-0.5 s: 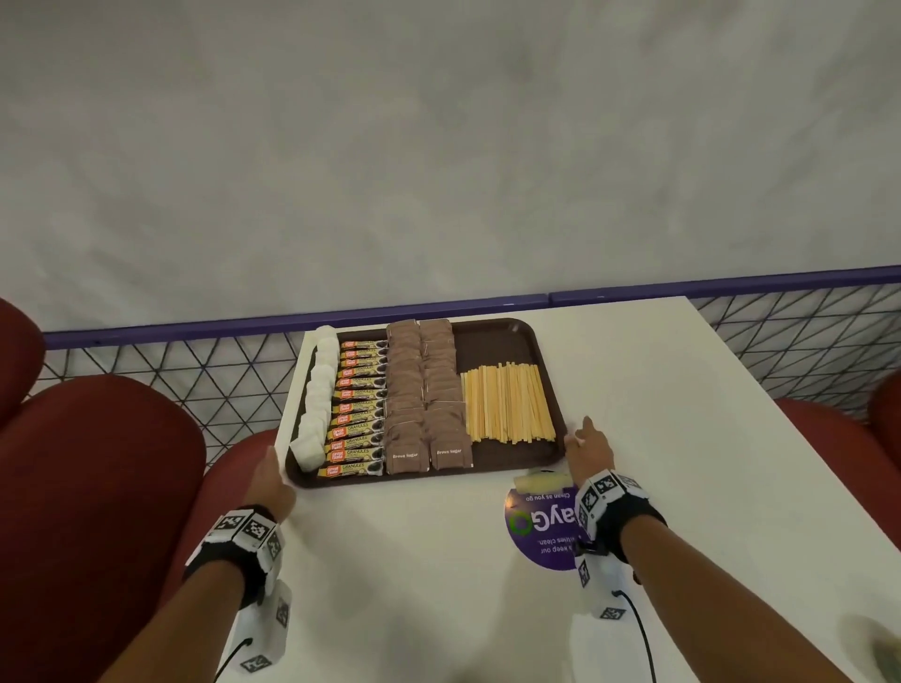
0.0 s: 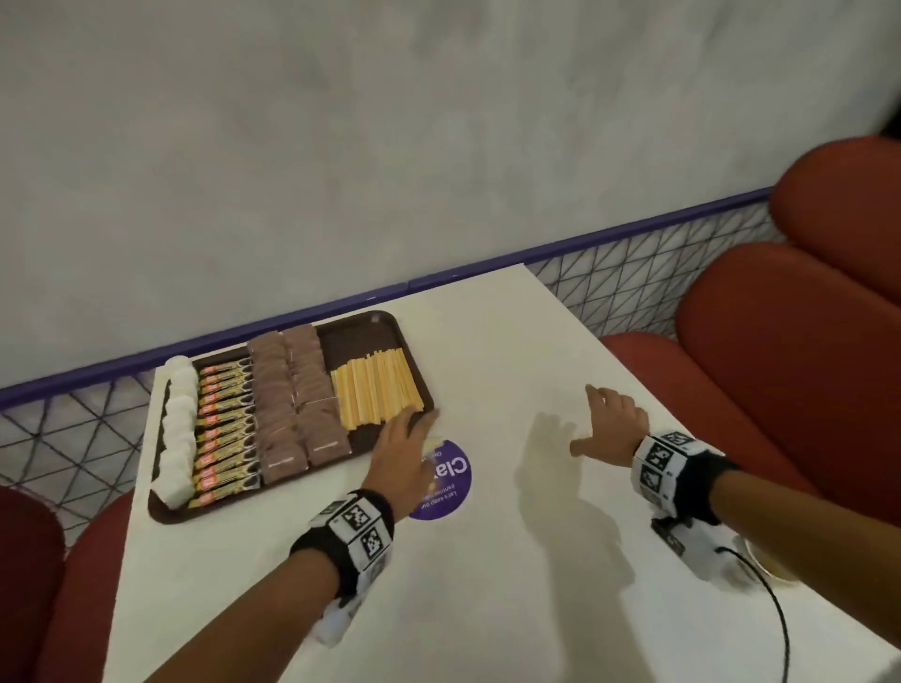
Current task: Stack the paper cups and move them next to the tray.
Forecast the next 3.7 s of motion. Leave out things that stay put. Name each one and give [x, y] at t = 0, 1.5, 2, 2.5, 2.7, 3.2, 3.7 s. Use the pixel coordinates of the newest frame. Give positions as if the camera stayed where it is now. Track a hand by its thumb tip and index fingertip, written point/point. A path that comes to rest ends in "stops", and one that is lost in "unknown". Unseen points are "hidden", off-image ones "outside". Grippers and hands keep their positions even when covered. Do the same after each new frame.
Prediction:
printed paper cup: hidden [524, 358] [457, 327] [430, 331] [430, 329] [419, 325] [419, 325]
left hand: [431, 453]/[434, 404] [447, 360]/[444, 352] [436, 372]/[433, 362] [445, 377]/[427, 352] [447, 377]/[430, 350] [447, 373]/[432, 349] [441, 373]/[425, 346]
right hand: [566, 443]/[592, 383] [520, 371]/[512, 337] [454, 338]/[455, 308] [428, 342]/[429, 301] [432, 335]/[433, 317] [420, 326]/[423, 315] [419, 325]/[421, 307]

